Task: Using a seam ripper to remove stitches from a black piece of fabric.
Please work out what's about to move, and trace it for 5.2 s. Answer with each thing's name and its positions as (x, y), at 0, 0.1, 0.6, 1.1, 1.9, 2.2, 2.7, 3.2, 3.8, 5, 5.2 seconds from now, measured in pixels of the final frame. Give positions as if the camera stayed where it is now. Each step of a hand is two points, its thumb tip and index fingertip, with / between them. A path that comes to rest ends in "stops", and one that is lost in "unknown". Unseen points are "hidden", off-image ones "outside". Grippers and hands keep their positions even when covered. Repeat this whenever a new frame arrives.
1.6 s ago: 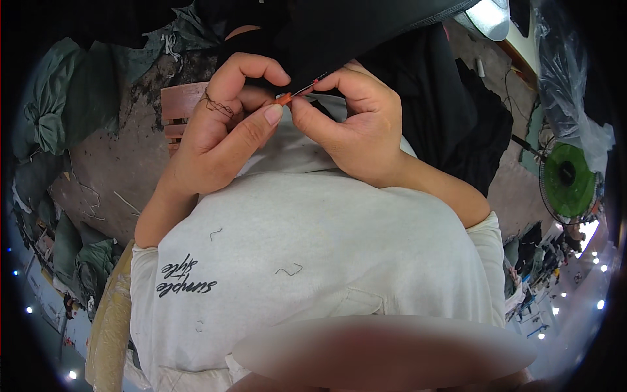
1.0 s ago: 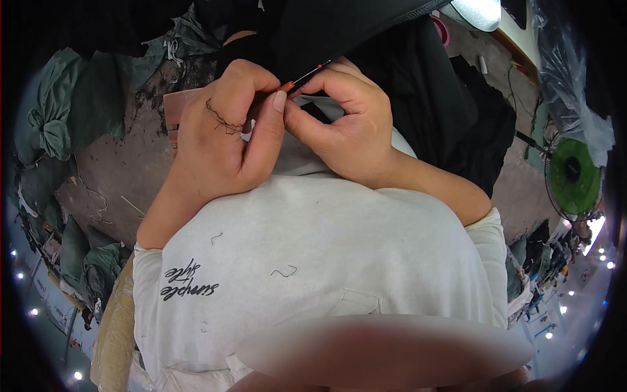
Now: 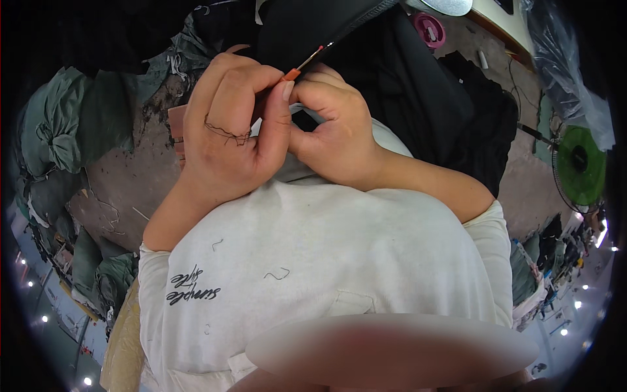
orange seam ripper: (292, 75) (296, 71) (311, 54) (335, 35) (340, 30) (345, 39) (350, 47) (353, 45) (354, 44) (356, 34) (356, 33)
black fabric piece with stitched hem: (313, 27) (316, 25) (321, 13) (329, 0) outside outside outside outside outside outside outside
left hand: (281, 87)/(281, 79) (285, 82)/(285, 75) (301, 64)/(301, 57) (322, 45)/(322, 40) (333, 39)/(332, 35) (338, 49)/(337, 42) (343, 60)/(340, 51) (345, 58)/(342, 49) (348, 56)/(343, 53) (343, 40)/(354, 35) (344, 43)/(344, 39)
right hand: (269, 119)/(277, 108) (268, 120)/(276, 109) (269, 122)/(268, 106) (273, 126)/(268, 107) (356, 43)/(372, 30) (367, 32)/(370, 24) (372, 37)/(379, 25) (370, 39)/(376, 25) stops

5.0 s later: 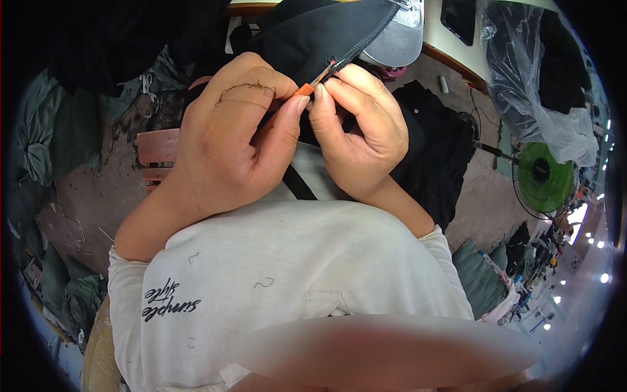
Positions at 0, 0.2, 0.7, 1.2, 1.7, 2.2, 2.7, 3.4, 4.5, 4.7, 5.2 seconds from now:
orange seam ripper: (305, 90) (305, 88) (315, 80) (333, 54) (308, 77) (314, 77) (327, 65) (333, 56) (366, 26) (365, 27) (370, 27)
black fabric piece with stitched hem: (318, 37) (318, 36) (321, 31) (334, 23) (321, 35) (323, 34) (327, 26) (327, 22) (357, 7) stops
left hand: (293, 95)/(302, 93) (294, 98)/(294, 95) (300, 84)/(306, 82) (314, 58)/(318, 60) (292, 83)/(301, 81) (298, 83)/(306, 78) (308, 70)/(312, 71) (313, 62)/(311, 64) (366, 32)/(354, 31) (364, 35)/(354, 35) (368, 34)/(363, 36)
right hand: (317, 91)/(323, 79) (317, 91)/(323, 79) (316, 91)/(321, 82) (310, 92)/(316, 83) (306, 92)/(316, 86) (306, 95)/(313, 88) (297, 96)/(309, 88) (289, 102)/(305, 90) (293, 101)/(310, 88) stops

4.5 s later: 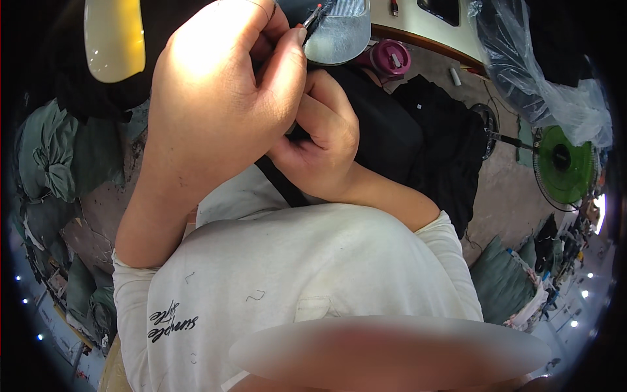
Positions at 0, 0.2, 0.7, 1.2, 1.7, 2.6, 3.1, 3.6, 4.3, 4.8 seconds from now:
orange seam ripper: (299, 29) (297, 31) (301, 30) (300, 33) (297, 31) (306, 22) (308, 10) (304, 35) (210, 70) (184, 77)
black fabric piece with stitched hem: (299, 12) (293, 12) (297, 11) (294, 12) (299, 10) (307, 7) (274, 74) (291, 95) (266, 110) (255, 111)
left hand: (300, 36)/(288, 38) (299, 40)/(287, 43) (302, 38)/(294, 41) (299, 41)/(295, 46) (291, 40)/(290, 42) (305, 25)/(296, 29) (291, 17)/(284, 16) (275, 33)/(295, 27) (232, 85)/(251, 77) (181, 90)/(192, 102)

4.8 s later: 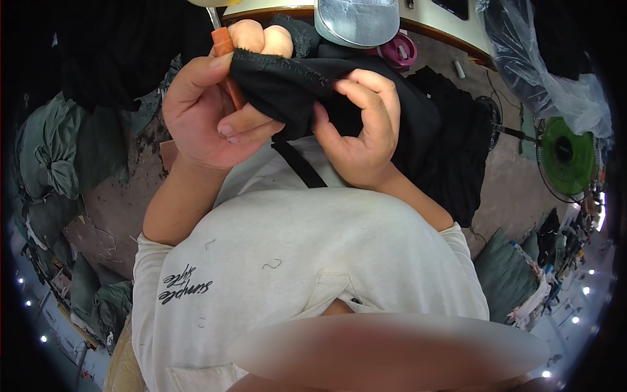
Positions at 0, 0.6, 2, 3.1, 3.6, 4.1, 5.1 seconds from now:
orange seam ripper: (224, 47) (199, 28) hidden (261, 53) (236, 32) (240, 38) (208, 116)
black fabric piece with stitched hem: (289, 88) (308, 84) (319, 33) (327, 45) (304, 51) (296, 55) (309, 77)
left hand: (221, 60)/(231, 73) (223, 39)/(228, 45) outside (313, 83)/(295, 25) (251, 36)/(270, 30) (253, 35)/(269, 40) (195, 123)/(232, 97)
right hand: (318, 107)/(335, 85) (376, 87)/(382, 71) (371, 23)/(391, 38) (306, 133)/(306, 117) (321, 90)/(332, 72) (307, 86)/(305, 78) (296, 158)/(303, 151)

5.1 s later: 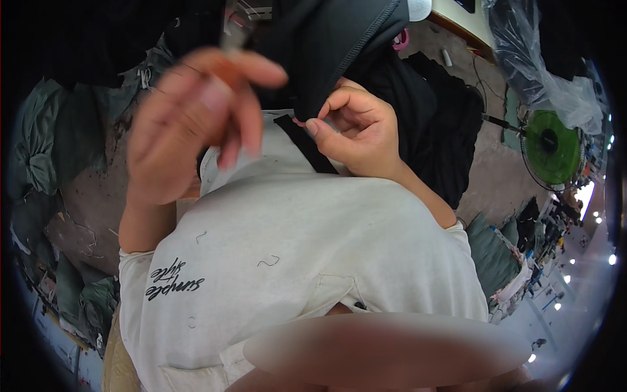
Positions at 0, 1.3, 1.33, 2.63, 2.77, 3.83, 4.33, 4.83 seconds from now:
orange seam ripper: (224, 69) (261, 115) (262, 114) (255, 107) (257, 107) (282, 83) (298, 63) (316, 42)
black fabric piece with stitched hem: (328, 44) (294, 50) (294, 50) (290, 45) (287, 44) (294, 36) (301, 28) (318, 20)
left hand: (208, 75)/(256, 50) (248, 117)/(271, 98) (248, 116)/(270, 98) (248, 115)/(255, 103) (252, 117)/(259, 102) (279, 96)/(285, 79) (287, 75)/(301, 58) (305, 52)/(318, 40)
right hand: (307, 128)/(316, 121) (278, 122)/(282, 108) (279, 121)/(282, 108) (272, 117)/(276, 103) (273, 115)/(277, 100) (278, 114)/(294, 117) (281, 114)/(296, 114) (285, 120)/(281, 115)

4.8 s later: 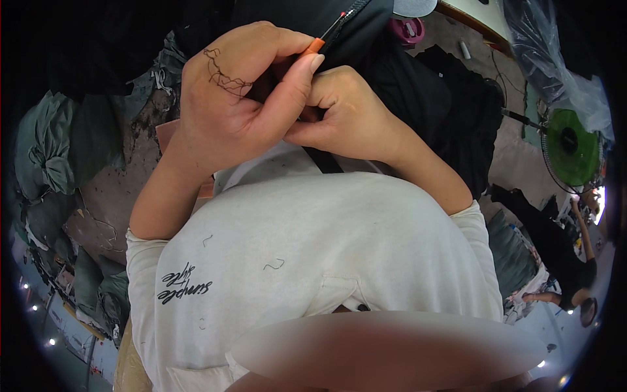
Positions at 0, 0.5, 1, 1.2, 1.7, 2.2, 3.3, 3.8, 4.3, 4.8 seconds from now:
orange seam ripper: (313, 47) (331, 25) (343, 7) outside outside hidden outside (343, 3) (313, 34) (337, 14)
black fabric piece with stitched hem: (318, 20) (348, 32) (350, 36) (352, 36) (351, 43) (342, 43) (351, 34) (311, 18) (324, 3) (338, 5)
left hand: (302, 58)/(315, 44) (317, 38)/(328, 26) (334, 23)/(337, 18) (348, 14)/(344, 7) outside outside outside outside (302, 49)/(321, 17) (311, 29)/(341, 3)

